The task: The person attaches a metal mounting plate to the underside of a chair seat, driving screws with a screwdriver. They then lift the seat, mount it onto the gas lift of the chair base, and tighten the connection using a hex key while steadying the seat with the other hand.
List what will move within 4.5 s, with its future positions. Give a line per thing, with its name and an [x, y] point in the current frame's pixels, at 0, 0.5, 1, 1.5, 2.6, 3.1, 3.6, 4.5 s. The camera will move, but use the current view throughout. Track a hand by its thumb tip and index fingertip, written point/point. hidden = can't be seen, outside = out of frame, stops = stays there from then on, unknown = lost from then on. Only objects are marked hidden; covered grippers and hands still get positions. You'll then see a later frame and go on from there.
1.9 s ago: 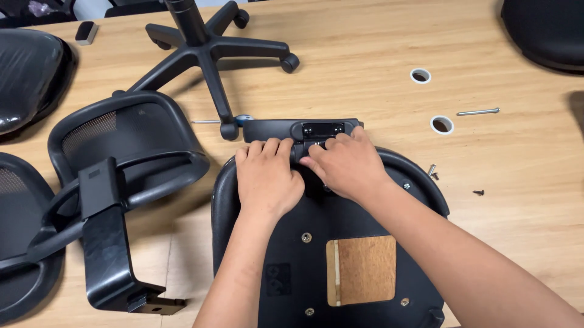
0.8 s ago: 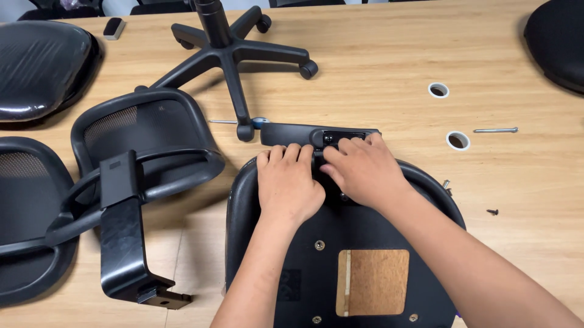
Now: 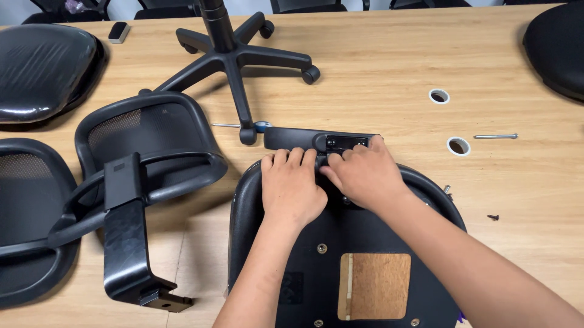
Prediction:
black chair seat with armrests and wood patch: [347, 273] [346, 273] [346, 274] [345, 273] [350, 277] [332, 260] [306, 277] [344, 269]
left hand: [312, 178]/[310, 156] [313, 178]/[311, 155] [315, 180]/[311, 160] [312, 179]/[311, 160] [311, 164]/[313, 151] [242, 187]/[230, 183] [268, 185]/[252, 170] [298, 168]/[299, 151]
right hand: [327, 171]/[345, 170] [332, 175]/[342, 163] [329, 171]/[346, 173] [332, 173]/[343, 166] [345, 174]/[341, 164] [329, 143]/[329, 139] unknown

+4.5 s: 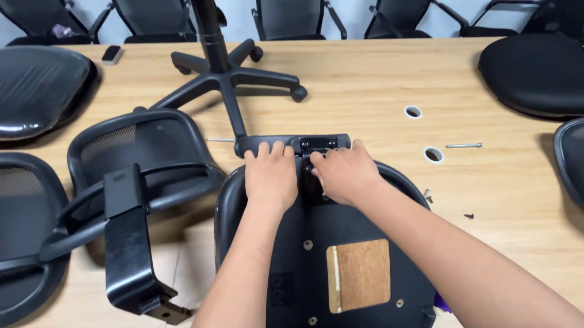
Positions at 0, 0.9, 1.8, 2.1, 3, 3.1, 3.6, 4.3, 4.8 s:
black chair seat with armrests and wood patch: [330, 266] [327, 264] [329, 271] [331, 270] [326, 254] [326, 252] [333, 259] [329, 249] [330, 251]
orange and blue screwdriver: hidden hidden hidden hidden [411, 217] [410, 218] [428, 133] [333, 140] [343, 144]
left hand: [286, 175]/[286, 160] [285, 178]/[284, 165] [287, 189]/[279, 171] [307, 175]/[277, 168] [296, 173]/[275, 161] [296, 171]/[275, 159] [310, 177]/[281, 157] [317, 186]/[278, 165] [317, 186]/[279, 165]
right hand: [317, 173]/[322, 163] [305, 176]/[312, 174] [309, 180]/[317, 173] [374, 186]/[375, 163] [407, 220]/[416, 211] [407, 220]/[415, 208] [427, 135]/[446, 99] [343, 144]/[336, 106] [347, 148]/[336, 123]

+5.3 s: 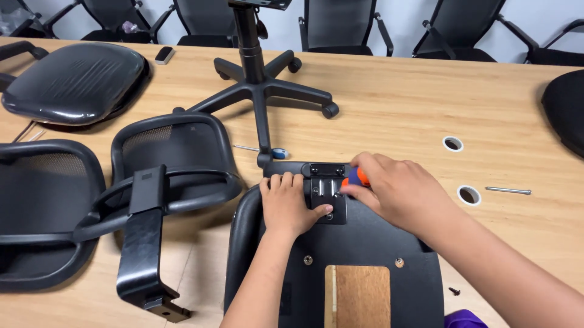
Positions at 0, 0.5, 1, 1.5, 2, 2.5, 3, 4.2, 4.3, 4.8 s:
orange and blue screwdriver: [353, 180] [356, 180] [330, 180] [322, 182] [323, 183] [323, 183] [324, 178] [324, 189] [322, 181] [349, 187]
right hand: [347, 193]/[358, 172] [348, 183]/[365, 163] [325, 187]/[333, 168] [325, 191]/[313, 173] [326, 191]/[318, 178] [326, 190]/[319, 178] [322, 188]/[318, 164] [329, 201]/[323, 179] [319, 200]/[318, 176] [337, 185]/[349, 161]

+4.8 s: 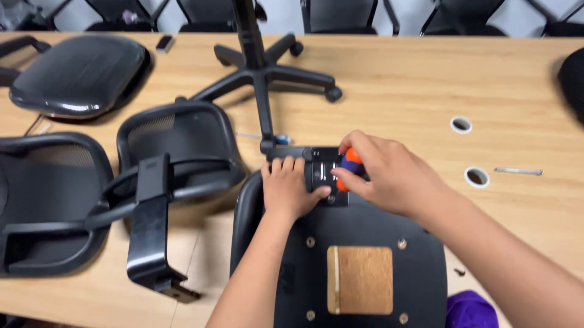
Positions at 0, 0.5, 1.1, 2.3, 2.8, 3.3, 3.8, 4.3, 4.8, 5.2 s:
black chair seat with armrests and wood patch: [338, 270] [335, 272] [337, 268] [336, 262] [337, 256] [343, 250] [352, 229] [361, 204] [352, 262] [352, 267]
orange and blue screwdriver: [347, 173] [337, 183] [336, 183] [402, 196] [408, 177] [409, 167] [420, 183] [423, 178] [454, 211] [478, 264]
left hand: [330, 193]/[298, 164] [329, 189]/[295, 160] [328, 187]/[295, 159] [308, 168]/[301, 154] [310, 164]/[305, 149] [291, 165]/[274, 148] [290, 180]/[274, 159] [297, 185]/[283, 160] [278, 200]/[250, 178] [262, 217]/[250, 213]
right hand: [334, 172]/[346, 147] [333, 188]/[341, 163] [336, 197]/[332, 174] [387, 173]/[391, 151] [390, 180]/[404, 161] [389, 175]/[401, 157] [398, 189]/[397, 169] [396, 183]/[393, 168] [411, 203]/[434, 179] [442, 215]/[449, 215]

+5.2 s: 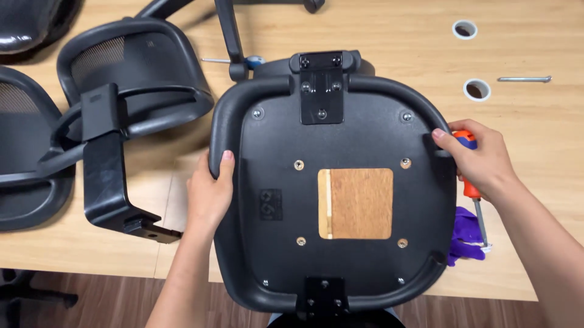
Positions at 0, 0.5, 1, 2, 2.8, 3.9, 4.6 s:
black chair seat with armrests and wood patch: [335, 197] [351, 175] [368, 176] [365, 110] [368, 165] stops
orange and blue screwdriver: [472, 182] [515, 142] [539, 148] [532, 46] [414, 208] [409, 282] [406, 269]
left hand: [229, 151]/[218, 148] [223, 108]/[213, 122] [229, 111]/[205, 127] [296, 109]/[280, 77] [369, 281]/[368, 229] [374, 284]/[376, 237] [372, 284]/[377, 234]
right hand: [436, 132]/[444, 133] [458, 85]/[464, 98] [489, 83]/[488, 98] [461, 15]/outside [399, 195]/[439, 135] [418, 276]/[393, 221] [386, 275]/[408, 227]

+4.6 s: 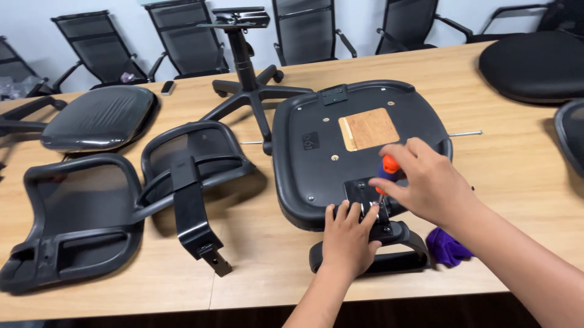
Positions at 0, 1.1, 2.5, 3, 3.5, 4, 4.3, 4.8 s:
orange and blue screwdriver: [385, 179] [384, 175] [361, 181] [356, 186] [362, 182] [371, 159] [370, 160] [367, 162]
left hand: [378, 245]/[375, 203] [372, 246]/[352, 201] [367, 204]/[364, 196] [361, 201]/[363, 198] [361, 202]/[361, 192] [366, 209]/[355, 186] stops
right hand: [376, 186]/[381, 155] [375, 180]/[375, 146] [355, 192]/[356, 161] [354, 190]/[344, 166] [360, 184]/[358, 150] [373, 162]/[370, 125] [375, 162]/[366, 128] [372, 162]/[357, 133]

